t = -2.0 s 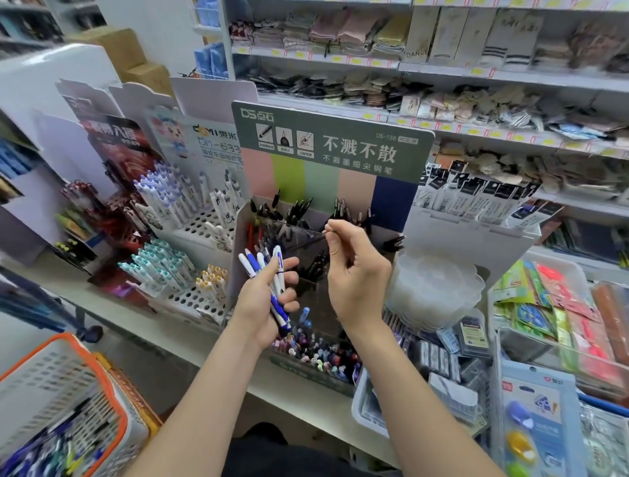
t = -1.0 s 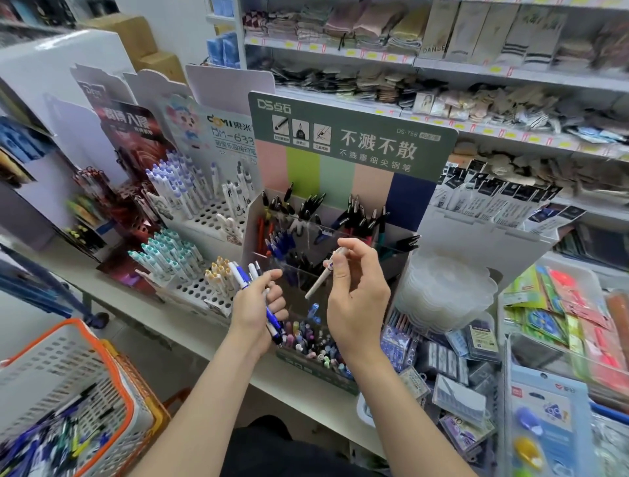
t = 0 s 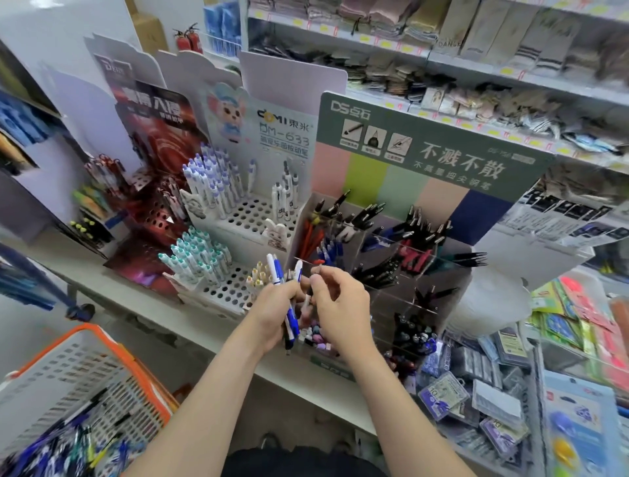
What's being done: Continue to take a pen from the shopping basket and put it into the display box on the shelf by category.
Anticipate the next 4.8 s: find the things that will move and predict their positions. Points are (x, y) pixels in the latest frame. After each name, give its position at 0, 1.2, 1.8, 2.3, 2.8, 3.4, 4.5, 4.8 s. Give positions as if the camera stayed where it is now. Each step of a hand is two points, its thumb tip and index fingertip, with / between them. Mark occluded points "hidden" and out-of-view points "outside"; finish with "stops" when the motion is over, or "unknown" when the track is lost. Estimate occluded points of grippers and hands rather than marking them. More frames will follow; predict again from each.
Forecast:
small bunch of blue and white pens: (285, 295) (290, 288) (265, 285) (296, 278) (358, 261) (359, 272) hidden hidden
white pen with blue trim: (298, 274) (312, 288) (297, 297) hidden hidden hidden hidden hidden
teal and black pen: hidden (294, 312) (278, 297) (329, 272) (491, 238) hidden hidden hidden
blue pen: hidden hidden hidden (305, 296) (368, 245) (376, 261) (332, 256) hidden
white pen with blue band: hidden hidden hidden (287, 256) (358, 265) (353, 276) (294, 283) (309, 293)
left hand: (303, 300)/(318, 293) (310, 264)/(324, 284) (271, 257)/(280, 263) (301, 246)/(325, 253) (374, 255)/(374, 261) (377, 257)/(389, 266) (298, 259)/(304, 280) (329, 265)/(331, 278)
right hand: (318, 275)/(313, 272) (333, 261)/(329, 253) (309, 287)/(304, 288) (329, 275)/(330, 268) (489, 240)/(541, 223) (424, 253)/(424, 242) (342, 259)/(343, 248) (336, 254)/(331, 250)

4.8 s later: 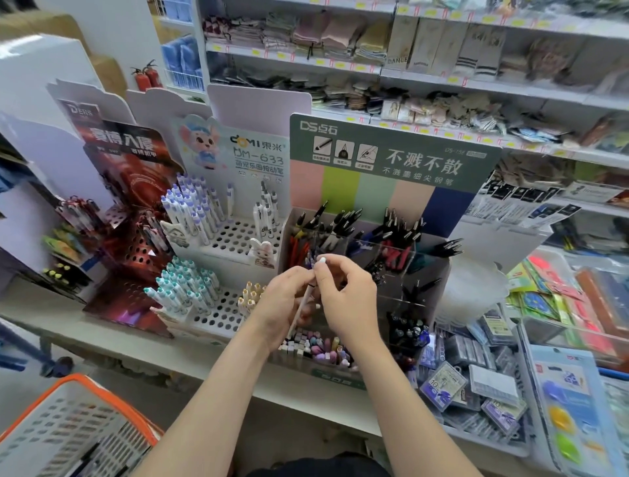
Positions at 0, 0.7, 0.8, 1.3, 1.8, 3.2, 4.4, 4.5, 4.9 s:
left hand: (318, 273)/(322, 285) (277, 315)/(291, 297) (274, 318)/(288, 298) (247, 322)/(266, 313) (149, 433)/(163, 431) outside outside outside outside
right hand: (323, 262)/(318, 258) (303, 302)/(299, 295) (307, 303)/(303, 291) (281, 343)/(275, 350) (190, 424)/(194, 427) outside outside/(71, 462) outside/(49, 451) outside

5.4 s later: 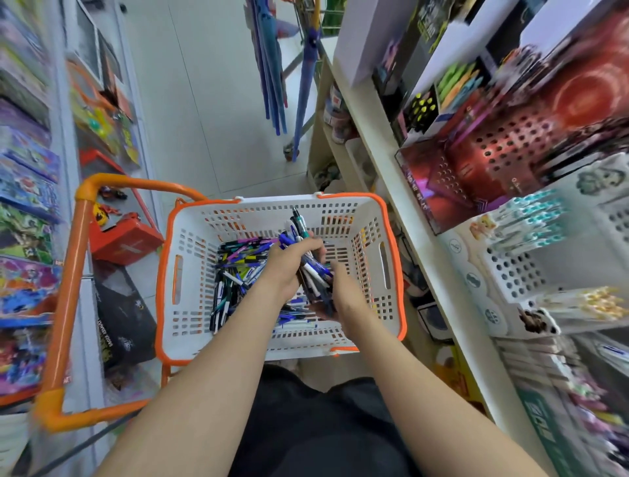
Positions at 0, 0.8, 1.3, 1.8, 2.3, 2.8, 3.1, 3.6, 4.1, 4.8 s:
large bunch of assorted pens: (309, 264) (325, 248) (320, 257) (311, 281) (314, 289) (314, 255) (321, 239) (351, 232) (376, 246) (558, 378)
left hand: (324, 249)/(322, 248) (344, 236)/(338, 227) (315, 213)/(330, 232) (322, 269)/(324, 280) (338, 298)/(338, 288) (337, 263)/(329, 266) (348, 245)/(337, 233) (379, 245)/(370, 231) (403, 253)/(403, 247) (596, 392)/(601, 378)
right hand: (330, 265)/(311, 281) (341, 254)/(321, 259) (341, 251)/(332, 272) (342, 252)/(353, 270) (330, 233)/(333, 235) (355, 227)/(354, 213) (331, 246)/(311, 238) (362, 240)/(342, 231) (408, 257)/(379, 256) (626, 381)/(601, 378)

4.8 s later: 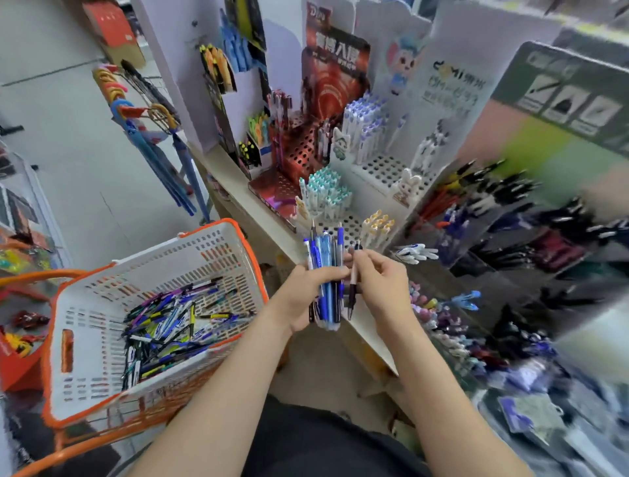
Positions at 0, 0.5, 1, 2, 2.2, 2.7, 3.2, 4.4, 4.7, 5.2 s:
large bunch of assorted pens: (325, 275) (392, 286) (409, 288) (403, 278) (402, 275) (420, 296) (414, 302) (414, 304) (416, 306) (420, 306)
white pen with dark tip: (354, 280) (445, 279) hidden hidden hidden hidden hidden hidden hidden hidden
left hand: (347, 272)/(354, 264) (419, 282)/(422, 277) (440, 290)/(443, 289) (427, 273)/(439, 273) (423, 253)/(440, 262) (455, 293)/(460, 297) (448, 300)/(453, 301) (443, 311)/(447, 311) (440, 315)/(449, 317) (440, 318)/(445, 318)
right hand: (358, 256)/(341, 261) (447, 278)/(450, 274) (450, 273)/(452, 264) (460, 259)/(455, 246) (438, 283)/(434, 268) (440, 260)/(443, 259) (436, 284)/(430, 270) (448, 264)/(449, 263) (450, 258)/(451, 251) (517, 236)/(526, 232)

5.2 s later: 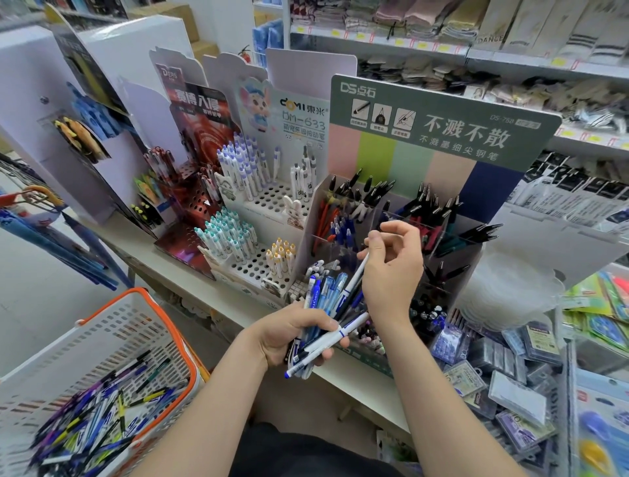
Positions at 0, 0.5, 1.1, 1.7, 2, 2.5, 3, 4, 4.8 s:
large bunch of assorted pens: (320, 323) (316, 308) (300, 270) (315, 263) (318, 267) (324, 308) (319, 318) (314, 340) (313, 305)
slim white pen: (354, 278) (359, 258) hidden hidden hidden hidden hidden hidden hidden
left hand: (338, 329)/(347, 326) (333, 306)/(341, 313) (308, 255)/(324, 261) (343, 263)/(337, 252) (340, 262)/(336, 252) (338, 305)/(347, 304) (354, 303)/(347, 304) (346, 332)/(347, 329) (338, 279)/(339, 295)
right hand: (379, 234)/(384, 230) (390, 228)/(387, 227) (328, 287)/(321, 278) (341, 285)/(323, 281) (341, 290)/(323, 288) (324, 283)/(337, 281) (395, 256)/(389, 251) (331, 293)/(336, 296) (389, 257)/(378, 247)

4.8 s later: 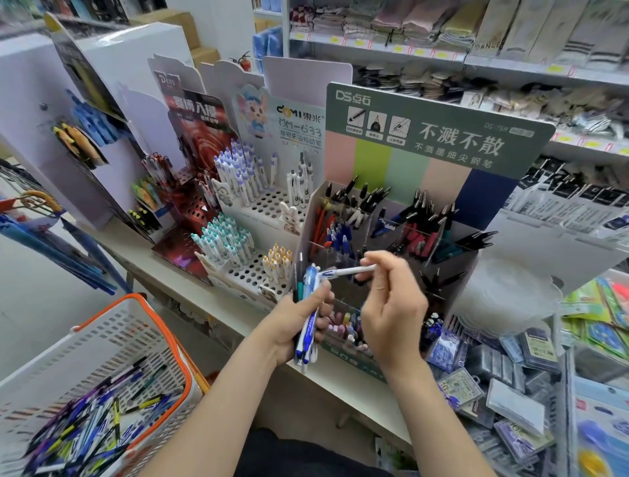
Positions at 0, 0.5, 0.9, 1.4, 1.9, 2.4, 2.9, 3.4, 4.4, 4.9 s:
large bunch of assorted pens: (308, 313) (310, 309) (319, 342) (317, 349) (297, 298) (309, 297) (295, 291) (280, 295) (302, 310) (320, 331)
white capped pen with blue band: hidden hidden hidden hidden hidden hidden hidden hidden (349, 308) (338, 326)
left hand: (333, 287)/(334, 302) (333, 302)/(332, 306) (344, 346)/(343, 337) (344, 345)/(346, 347) (323, 289)/(314, 286) (337, 291)/(327, 286) (317, 282)/(314, 283) (290, 277)/(289, 282) (315, 288)/(323, 296) (349, 319)/(353, 322)
right hand: (384, 265)/(373, 255) (339, 288)/(335, 282) (324, 299)/(334, 281) (316, 303)/(321, 278) (300, 353)/(307, 335) (315, 328)/(315, 329) (311, 323)/(332, 308) (318, 311)/(325, 308) (376, 302)/(375, 315) (347, 294)/(349, 308)

